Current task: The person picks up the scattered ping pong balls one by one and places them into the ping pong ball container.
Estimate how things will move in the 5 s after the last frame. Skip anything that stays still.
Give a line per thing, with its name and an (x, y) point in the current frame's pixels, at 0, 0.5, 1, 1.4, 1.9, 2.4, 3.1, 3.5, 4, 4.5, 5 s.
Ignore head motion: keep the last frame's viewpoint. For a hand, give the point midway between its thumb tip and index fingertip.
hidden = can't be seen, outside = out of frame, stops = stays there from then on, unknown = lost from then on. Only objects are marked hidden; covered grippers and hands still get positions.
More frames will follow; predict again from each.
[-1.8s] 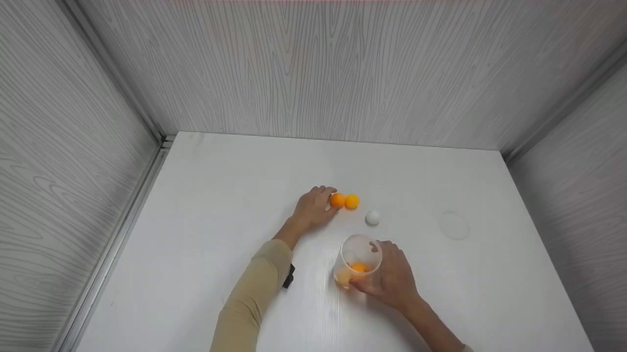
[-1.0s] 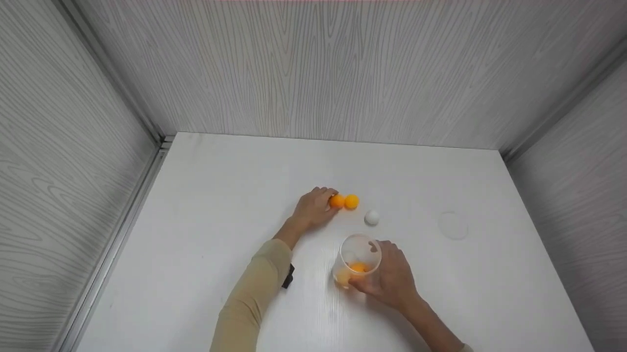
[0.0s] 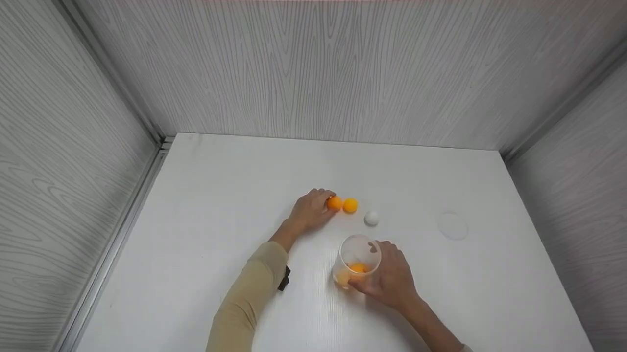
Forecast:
orange ping pong ball: (334, 203) (329, 203) (330, 205) (329, 207) (333, 210) (336, 212) (344, 220) (350, 227) (357, 237) (360, 246) (357, 256)
left hand: (331, 199) (327, 199) (327, 201) (327, 203) (330, 205) (333, 209) (340, 216) (346, 222) (353, 232) (356, 242) (356, 245)

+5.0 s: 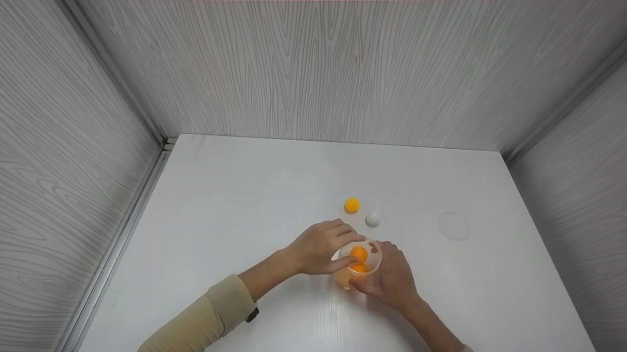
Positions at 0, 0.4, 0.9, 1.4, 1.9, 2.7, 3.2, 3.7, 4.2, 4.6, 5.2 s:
right hand: (355, 257) (355, 257) (354, 257) (353, 255) (352, 257) (357, 257) (373, 254) (374, 241) (371, 232) (371, 226) (373, 216)

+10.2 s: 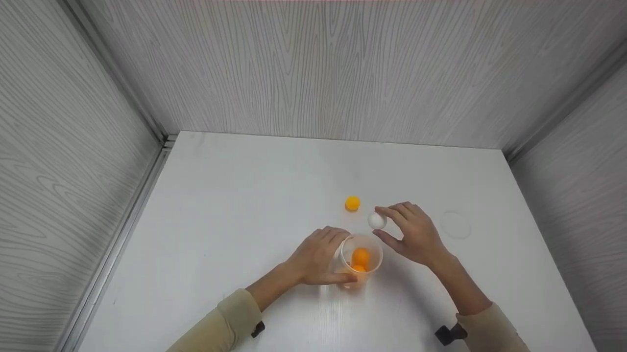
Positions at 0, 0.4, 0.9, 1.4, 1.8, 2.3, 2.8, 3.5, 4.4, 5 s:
white ping pong ball: (377, 221) (375, 227) (371, 236) (362, 245) (360, 246) (348, 260) stops
right hand: (372, 216) (370, 223) (364, 232) (356, 240) (355, 241) (356, 238) (362, 223) (367, 209) (362, 203) (356, 201)

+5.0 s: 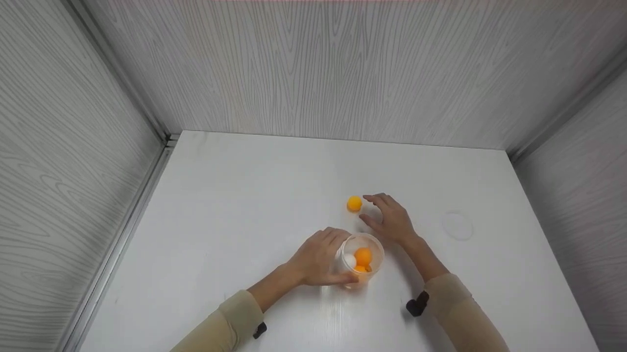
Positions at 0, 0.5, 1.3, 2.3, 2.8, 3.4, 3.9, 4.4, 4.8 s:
yellow-orange ping pong ball: (355, 203) (355, 203) (354, 204) (355, 204) (359, 204) (358, 205) (361, 206) (367, 203) (372, 206)

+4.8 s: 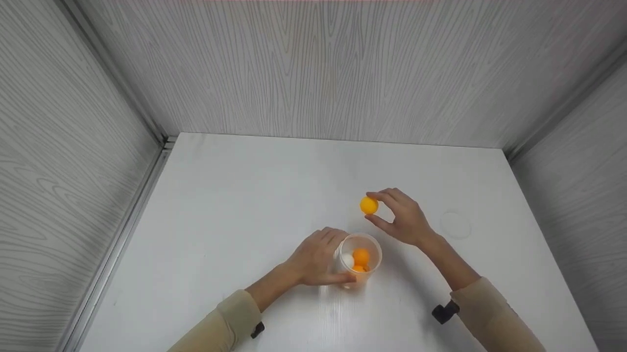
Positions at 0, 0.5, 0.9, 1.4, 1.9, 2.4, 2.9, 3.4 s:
yellow-orange ping pong ball: (369, 205) (372, 211) (373, 218) (372, 229) (366, 239) (363, 245) (361, 246) (353, 250)
right hand: (363, 201) (366, 207) (367, 215) (365, 226) (359, 235) (356, 242) stops

